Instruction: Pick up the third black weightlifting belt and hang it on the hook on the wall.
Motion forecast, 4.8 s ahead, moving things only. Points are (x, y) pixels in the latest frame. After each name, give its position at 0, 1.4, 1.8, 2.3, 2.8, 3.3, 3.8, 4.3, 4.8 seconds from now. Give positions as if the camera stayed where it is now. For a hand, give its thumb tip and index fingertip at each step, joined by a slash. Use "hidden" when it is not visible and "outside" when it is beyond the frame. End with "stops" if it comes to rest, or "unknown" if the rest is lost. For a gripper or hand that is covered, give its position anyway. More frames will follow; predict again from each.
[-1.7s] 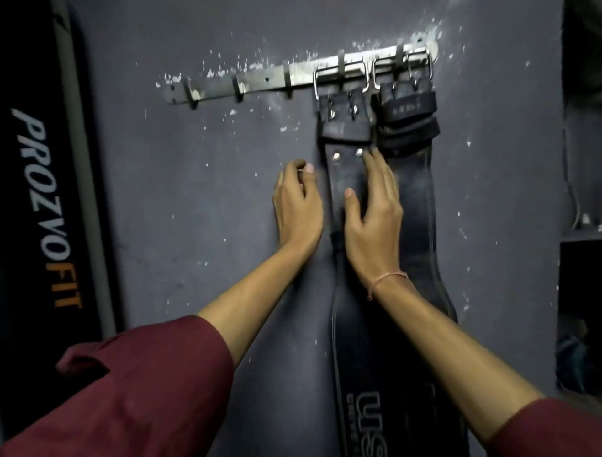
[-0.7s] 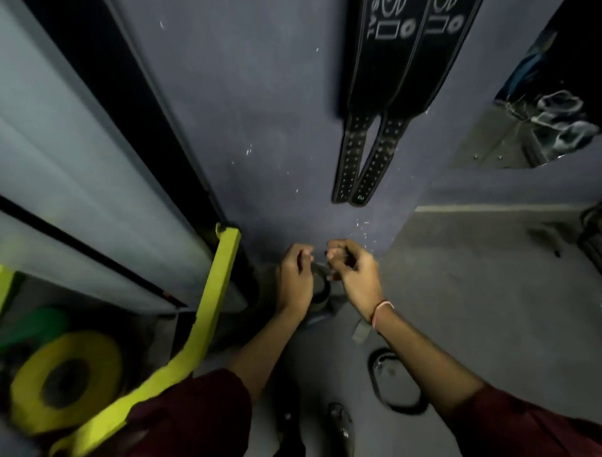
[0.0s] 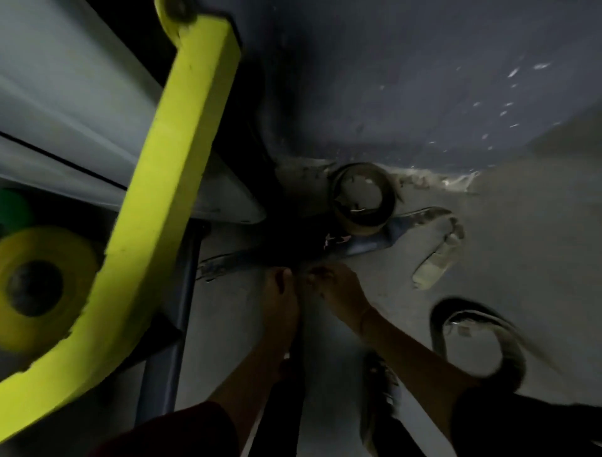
black leather weightlifting belt with red and white logo: (334, 245) (339, 268) (340, 301) (498, 391) hidden hidden hidden hidden hidden
left hand: (286, 270)/(289, 272) (266, 290)/(275, 303) (282, 286)/(282, 304) (435, 237)/(440, 239) unknown
right hand: (309, 280)/(304, 279) (277, 273)/(281, 263) (306, 276)/(310, 271) (538, 286)/(544, 309) unknown

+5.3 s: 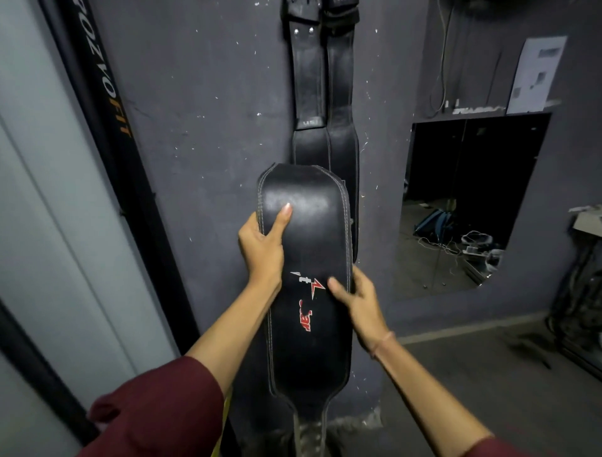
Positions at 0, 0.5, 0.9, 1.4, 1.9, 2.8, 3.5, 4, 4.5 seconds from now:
black leather weightlifting belt with red and white logo: (307, 297) (305, 289) (310, 252) (317, 287) (319, 310) (332, 369) (310, 400) (307, 383) (333, 376)
left hand: (288, 208)/(284, 210) (283, 195)/(282, 203) (310, 297)/(291, 275) (301, 198)/(291, 199) (310, 216)/(293, 201) (292, 233)/(291, 231) (305, 210)/(309, 209) (294, 215)/(299, 215) (315, 236)/(310, 238)
right hand: (326, 284)/(328, 268) (322, 279)/(327, 253) (325, 227)/(336, 209) (330, 257)/(336, 232) (332, 238)/(341, 218) (323, 280)/(326, 257) (325, 335)/(324, 328) (316, 303)/(321, 305) (326, 217)/(324, 215)

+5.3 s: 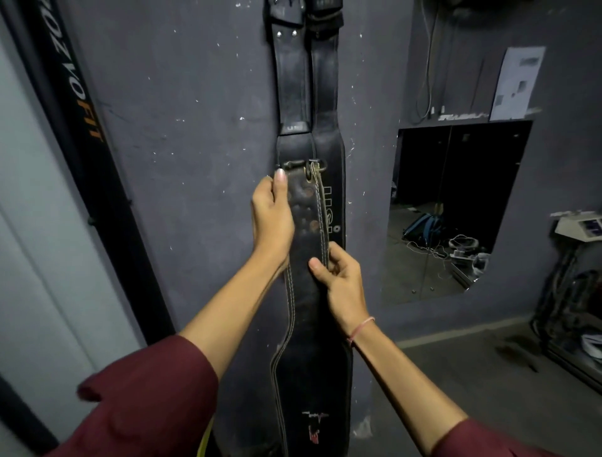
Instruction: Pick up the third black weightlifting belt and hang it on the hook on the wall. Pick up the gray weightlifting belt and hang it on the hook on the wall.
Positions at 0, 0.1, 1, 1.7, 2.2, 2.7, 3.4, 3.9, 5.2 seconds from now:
black leather weightlifting belt with red and white logo: (314, 415) (310, 410) (272, 354) (262, 182) (254, 158) (257, 172) (258, 212) stops
left hand: (277, 165)/(284, 197) (284, 164)/(289, 192) (217, 140)/(233, 159) outside outside outside (234, 177)/(237, 172) (286, 328)/(291, 324) outside
right hand: (312, 264)/(307, 251) (309, 252)/(310, 236) (272, 132)/(258, 141) outside/(263, 1) outside outside (249, 180)/(255, 168) (300, 337)/(308, 323) outside

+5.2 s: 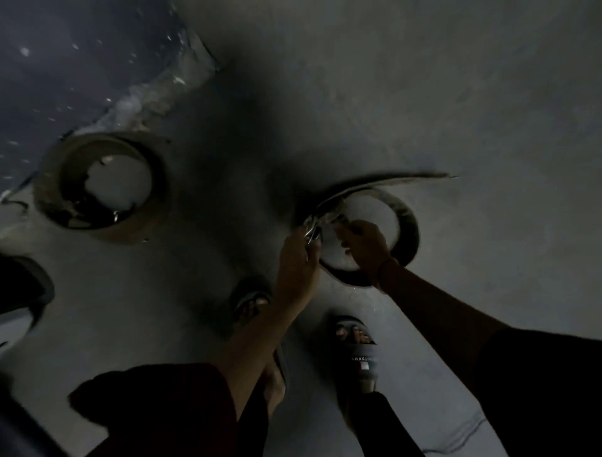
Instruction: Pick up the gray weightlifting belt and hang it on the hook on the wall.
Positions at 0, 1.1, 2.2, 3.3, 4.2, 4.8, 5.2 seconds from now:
olive-gray weightlifting belt: (367, 231) (382, 261) hidden hidden hidden hidden hidden
left hand: (318, 241)/(309, 239) (388, 253)/(396, 226) unknown
right hand: (335, 225)/(335, 235) (403, 220)/(392, 228) unknown

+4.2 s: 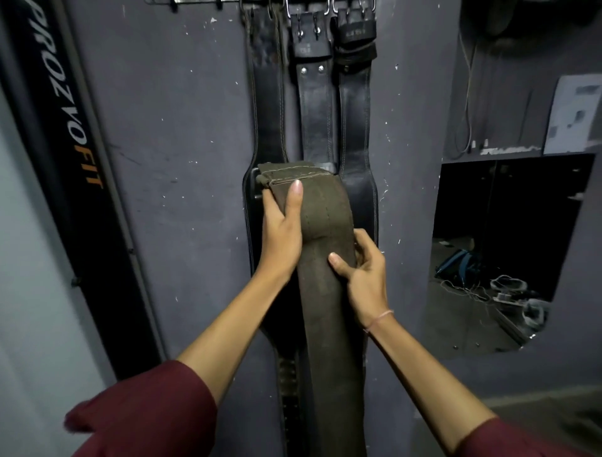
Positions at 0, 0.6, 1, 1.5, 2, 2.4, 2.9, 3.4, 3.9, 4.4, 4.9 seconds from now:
olive-gray weightlifting belt: (331, 330) (301, 317) (305, 312) (306, 325) (299, 343) (318, 316) (310, 317) (301, 305) (299, 303) (297, 299) (289, 322)
left hand: (296, 181)/(287, 175) (282, 209)/(284, 193) (295, 276)/(300, 271) (304, 224)/(303, 235) (285, 214)/(293, 224) (314, 232)/(321, 236) (316, 192)/(318, 201) (266, 145)/(266, 164) (281, 156)/(280, 181) (297, 336)/(289, 325) (284, 212)/(287, 225)
right hand: (331, 257)/(334, 239) (317, 197)/(314, 179) (337, 172)/(326, 161) (328, 209)/(330, 200) (304, 281)/(321, 255) (325, 160)/(341, 156) (331, 181)/(332, 194) (310, 252)/(308, 251) (310, 201)/(312, 191) (306, 180)/(309, 174) (299, 212)/(303, 201)

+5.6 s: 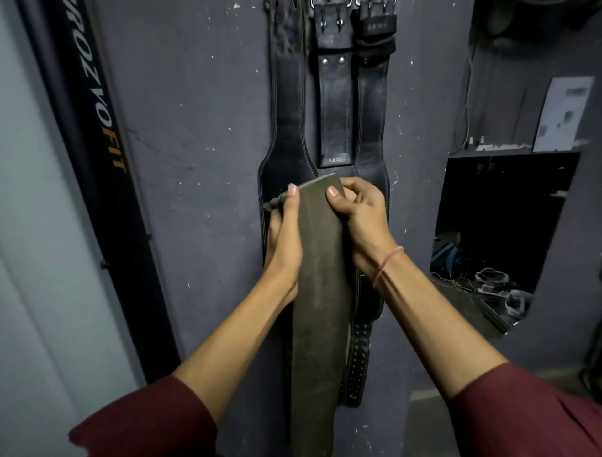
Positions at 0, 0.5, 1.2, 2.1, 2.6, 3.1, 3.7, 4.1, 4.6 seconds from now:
olive-gray weightlifting belt: (320, 311) (318, 304) (274, 278) (249, 207) (244, 186) (251, 175) (260, 128) (258, 122) (257, 146)
left hand: (300, 184)/(310, 200) (292, 177)/(298, 174) (225, 127)/(242, 139) (219, 62)/(243, 84) unknown
right hand: (327, 195)/(325, 193) (330, 154)/(319, 174) (284, 146)/(283, 128) (293, 38)/(266, 62) (245, 55)/(244, 59) (264, 37)/(264, 50) outside outside (265, 26)/(263, 6)

